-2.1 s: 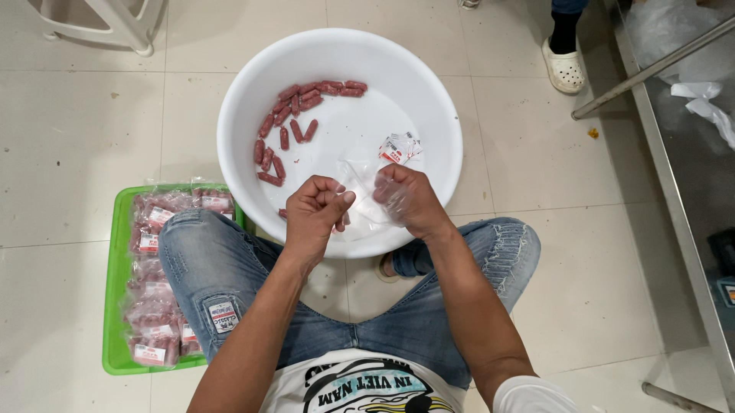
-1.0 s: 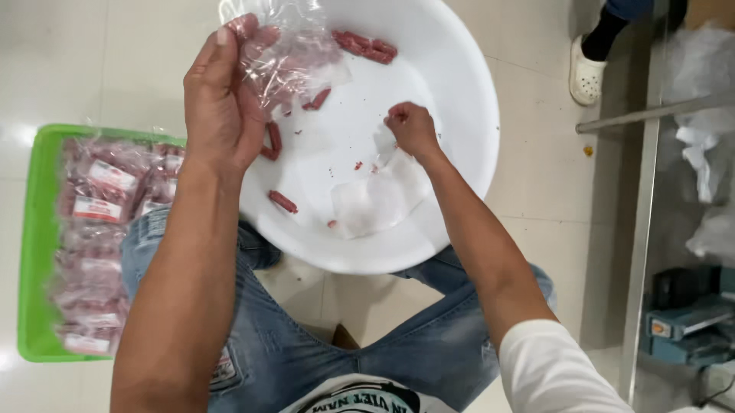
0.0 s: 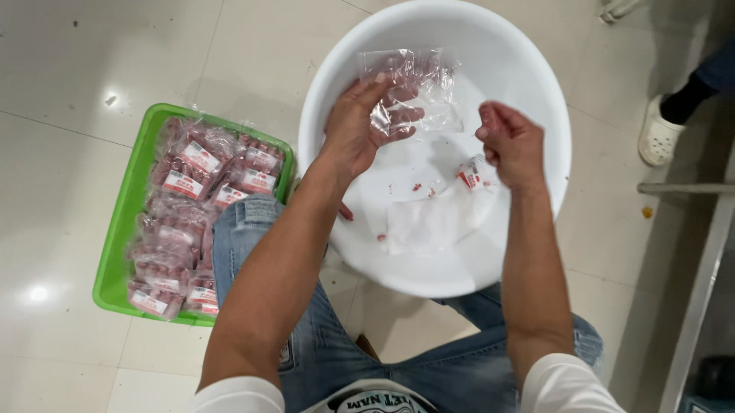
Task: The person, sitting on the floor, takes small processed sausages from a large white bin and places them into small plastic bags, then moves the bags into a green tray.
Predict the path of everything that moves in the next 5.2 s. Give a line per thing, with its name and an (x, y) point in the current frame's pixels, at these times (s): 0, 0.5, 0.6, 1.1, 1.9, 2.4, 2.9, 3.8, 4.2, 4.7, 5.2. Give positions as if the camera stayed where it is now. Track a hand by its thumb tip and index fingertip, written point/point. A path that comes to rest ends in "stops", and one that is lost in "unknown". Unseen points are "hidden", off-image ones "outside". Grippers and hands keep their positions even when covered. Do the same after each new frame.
clear plastic bag: (410, 92) (436, 118) (441, 121) (402, 68) (425, 105) (458, 135) (412, 95) (405, 95) (461, 141) (438, 138) (429, 116)
small bunch of red sausages: (489, 119) (461, 125) (441, 139) (405, 79) (426, 122) (450, 150) (421, 114) (413, 119) (455, 164) (440, 164) (446, 143)
small bunch of red sausages: hidden hidden hidden hidden (496, 123) (498, 130) (406, 70) (400, 68) (462, 117) (432, 112) (421, 83)
small bunch of red sausages: hidden hidden hidden hidden hidden hidden (479, 83) (483, 93) (486, 141) (454, 139) (439, 114)
left hand: (387, 76)/(400, 80) (420, 100)/(433, 100) (423, 99)/(438, 103) (366, 49)/(403, 41) (412, 89)/(431, 92) (441, 124)/(464, 120) (420, 70)/(425, 69) (410, 80)/(399, 74) (451, 108)/(464, 118) (445, 124)/(435, 121) (436, 99)/(440, 85)
right hand: (475, 131)/(485, 107) (483, 134)/(480, 106) (472, 135)/(469, 108) (473, 64)/(470, 59) (495, 124)/(496, 121) (515, 148)/(510, 125) (473, 65)/(473, 65) (493, 95)/(491, 92) (484, 149)/(488, 137) (462, 132)/(465, 137) (457, 117)/(467, 116)

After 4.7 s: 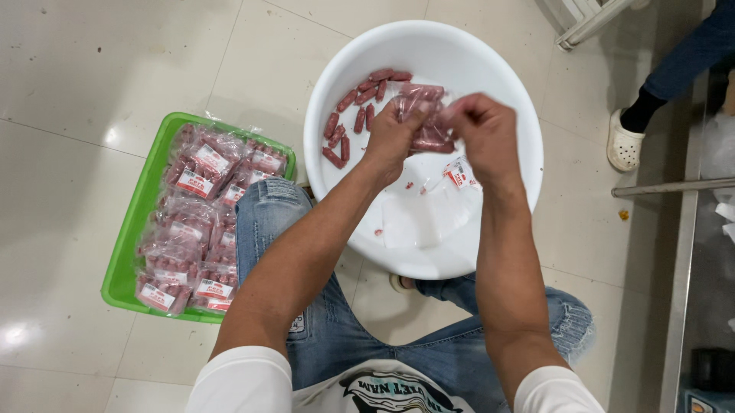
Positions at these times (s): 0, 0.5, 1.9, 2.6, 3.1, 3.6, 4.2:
clear plastic bag: (427, 117) (419, 97) (455, 122) (413, 241) (406, 236) (430, 257) (424, 281)
red and white label: hidden hidden (496, 127) (419, 241) (410, 245) (428, 267) (424, 293)
small bunch of red sausages: (431, 140) (434, 119) (457, 145) hidden hidden hidden hidden
small bunch of red sausages: (421, 95) (412, 70) (453, 97) hidden hidden hidden hidden
small bunch of red sausages: (441, 117) (427, 95) (455, 122) hidden hidden hidden hidden
left hand: (433, 104)/(424, 104) (424, 80)/(427, 73) (444, 96)/(460, 96) (422, 228)/(412, 219) (405, 228)/(399, 217) (424, 241)/(426, 244) (416, 276)/(419, 270)
right hand: (447, 110)/(450, 115) (442, 97)/(450, 96) (497, 124)/(501, 142) (420, 235)/(432, 234) (459, 256)/(458, 242) (456, 246)/(460, 240) (426, 267)/(433, 257)

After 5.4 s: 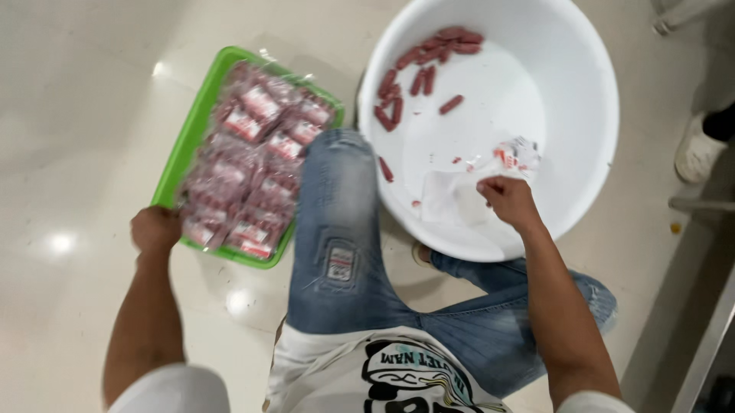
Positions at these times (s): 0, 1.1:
left hand: (188, 214)/(173, 216) (484, 170)/(478, 157)
right hand: (486, 188)/(486, 186) (461, 198)/(472, 183)

